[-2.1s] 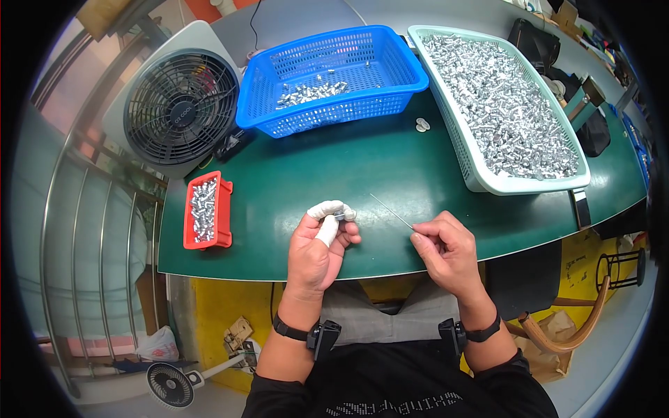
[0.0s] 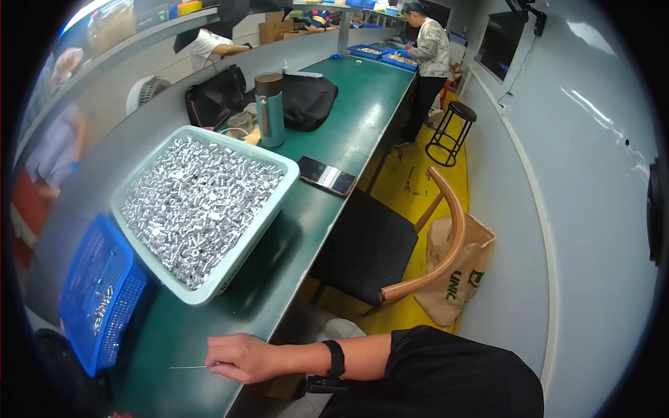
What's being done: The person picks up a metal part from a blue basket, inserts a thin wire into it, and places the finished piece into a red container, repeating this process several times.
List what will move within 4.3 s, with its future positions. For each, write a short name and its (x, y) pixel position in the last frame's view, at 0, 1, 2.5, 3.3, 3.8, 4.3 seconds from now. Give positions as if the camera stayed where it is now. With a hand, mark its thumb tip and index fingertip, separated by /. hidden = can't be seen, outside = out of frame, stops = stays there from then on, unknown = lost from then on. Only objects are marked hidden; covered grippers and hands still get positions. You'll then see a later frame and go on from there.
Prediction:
thin metal wire tool: (192, 367) (165, 405) (164, 415) outside stops
small silver metal part: hidden (146, 409) hidden hidden outside outside
left hand: outside/(117, 407) (149, 415)/(145, 409) (158, 417)/(158, 413) outside outside outside
right hand: (219, 374)/(217, 369) (180, 409)/(176, 408) (175, 416)/(173, 415) outside stops

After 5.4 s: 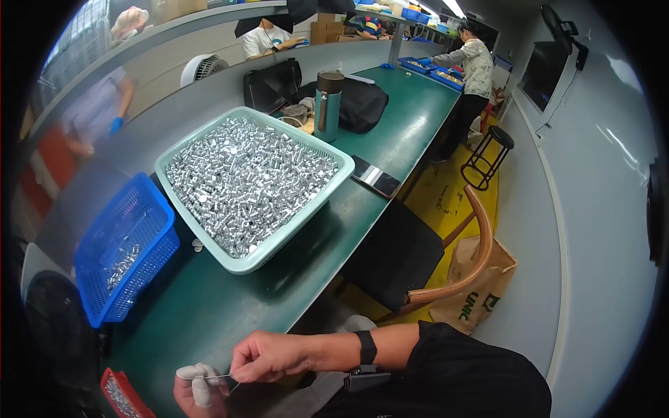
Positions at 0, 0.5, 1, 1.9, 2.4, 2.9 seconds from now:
thin metal wire tool: (212, 377) (219, 386) (203, 373) (181, 396) (185, 395) (189, 392)
small silver metal part: hidden (206, 389) (182, 382) (166, 391) (172, 390) (175, 390)
left hand: (188, 377)/(199, 374) (205, 388)/(207, 379) (166, 386)/(174, 382) (161, 395)/(163, 385) (171, 396)/(167, 386) (175, 395)/(169, 386)
right hand: (241, 381)/(241, 379) (240, 382)/(241, 379) (228, 371)/(226, 368) (198, 400)/(198, 399) (201, 398)/(204, 397) (206, 395)/(207, 395)

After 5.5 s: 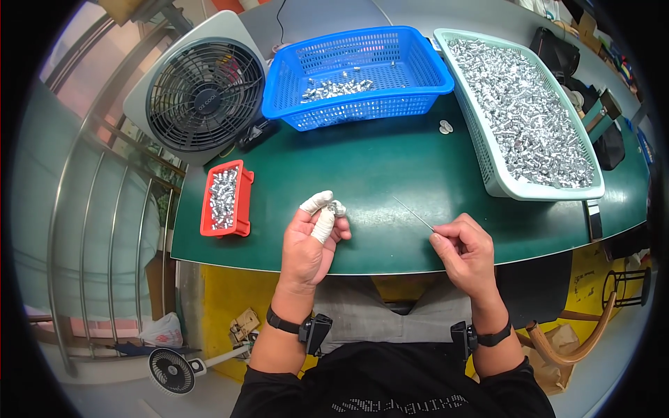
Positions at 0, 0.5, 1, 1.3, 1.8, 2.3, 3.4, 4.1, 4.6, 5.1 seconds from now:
thin metal wire tool: hidden (420, 218) (420, 218) (430, 217) (434, 227) (408, 240) (386, 248) (410, 241) (412, 224) (395, 221)
small silver metal part: (331, 208) (333, 209) (335, 213) (348, 178) hidden hidden hidden hidden hidden hidden
left hand: (328, 215)/(330, 198) (327, 215)/(332, 199) (330, 218)/(334, 204) (343, 186)/(343, 168) (324, 72)/(327, 72) (173, 215)/(199, 176) (208, 220)/(199, 204) (213, 215)/(216, 204) (351, 212)/(356, 198) (360, 208)/(364, 194)

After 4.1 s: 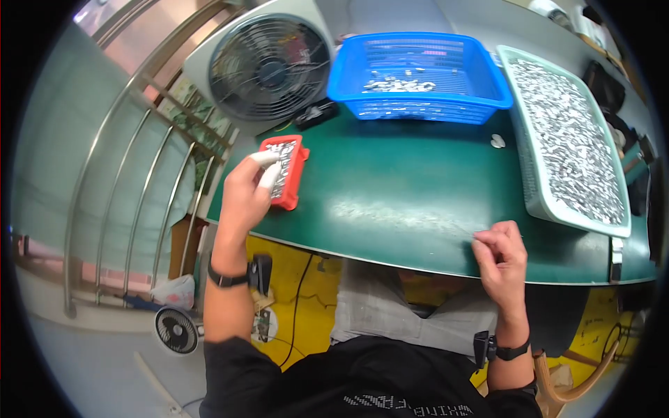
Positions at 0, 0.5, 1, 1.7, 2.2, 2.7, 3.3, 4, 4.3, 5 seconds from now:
thin metal wire tool: (462, 229) (465, 213) (451, 208) (454, 215) (454, 216) (452, 218) (514, 227) (468, 224) (470, 222) (506, 226)
small silver metal part: hidden (420, 183) (429, 181) (432, 189) (432, 190) (458, 198) (487, 206) (442, 197) (447, 198) hidden
left hand: (279, 172)/(284, 162) (414, 192)/(420, 181) (422, 190)/(428, 178) (424, 199)/(431, 188) (423, 200)/(431, 188) unknown
right hand: (481, 244)/(481, 238) (477, 238)/(476, 230) (469, 235)/(467, 229) (473, 240)/(469, 238) (474, 240)/(470, 239) (472, 242)/(468, 241) (525, 247)/(521, 244) (487, 250)/(481, 247) (488, 248)/(483, 246) (518, 245)/(514, 240)

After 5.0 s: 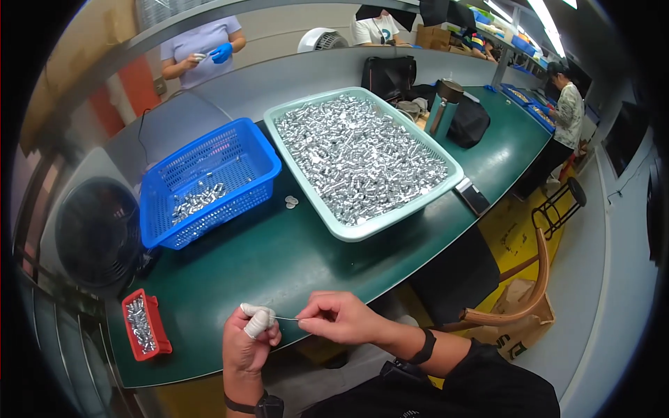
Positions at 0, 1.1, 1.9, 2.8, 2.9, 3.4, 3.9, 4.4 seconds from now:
thin metal wire tool: (282, 318) (271, 326) (253, 334) (309, 305) (310, 307) (309, 308) stops
small silver metal part: hidden hidden (226, 326) (269, 313) (274, 312) (296, 304) (289, 305) (282, 306)
left hand: (260, 314)/(263, 315) (215, 322)/(223, 320) (214, 324)/(233, 329) (286, 296)/(294, 302) (288, 297)/(296, 302) (291, 297)/(300, 299) (291, 298)/(300, 298) (274, 302)/(282, 302)
right hand: (302, 325)/(300, 321) (291, 339)/(289, 336) (275, 344)/(274, 341) (325, 311)/(325, 308) (326, 314)/(326, 311) (325, 315)/(324, 313) (326, 309)/(326, 307) (321, 312)/(321, 308)

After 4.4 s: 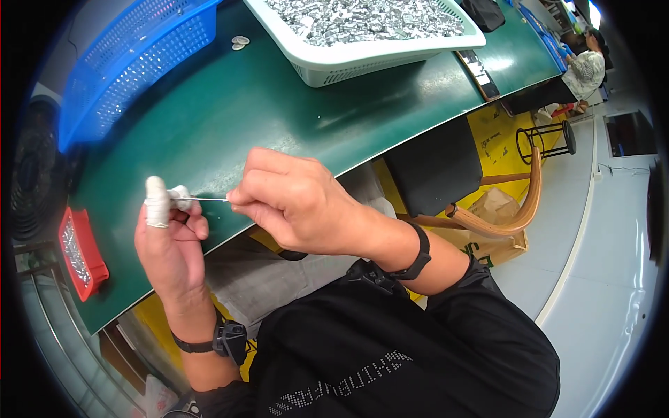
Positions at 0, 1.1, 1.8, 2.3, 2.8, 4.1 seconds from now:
thin metal wire tool: (203, 199) (146, 197) (103, 268) (123, 266) (127, 268) (136, 196)
small silver metal part: (170, 199) hidden (84, 245) (99, 248) (101, 249) (56, 263)
left hand: (153, 192)/(174, 189) (98, 227)/(108, 204) (75, 250)/(83, 233) (99, 260)/(94, 235) (102, 262)/(94, 240) (70, 270)/(58, 254)
right hand: (240, 204)/(240, 195) (184, 220)/(182, 213) (132, 294)/(132, 287) (157, 288)/(164, 282) (160, 288)/(164, 282) (176, 224)/(177, 215)

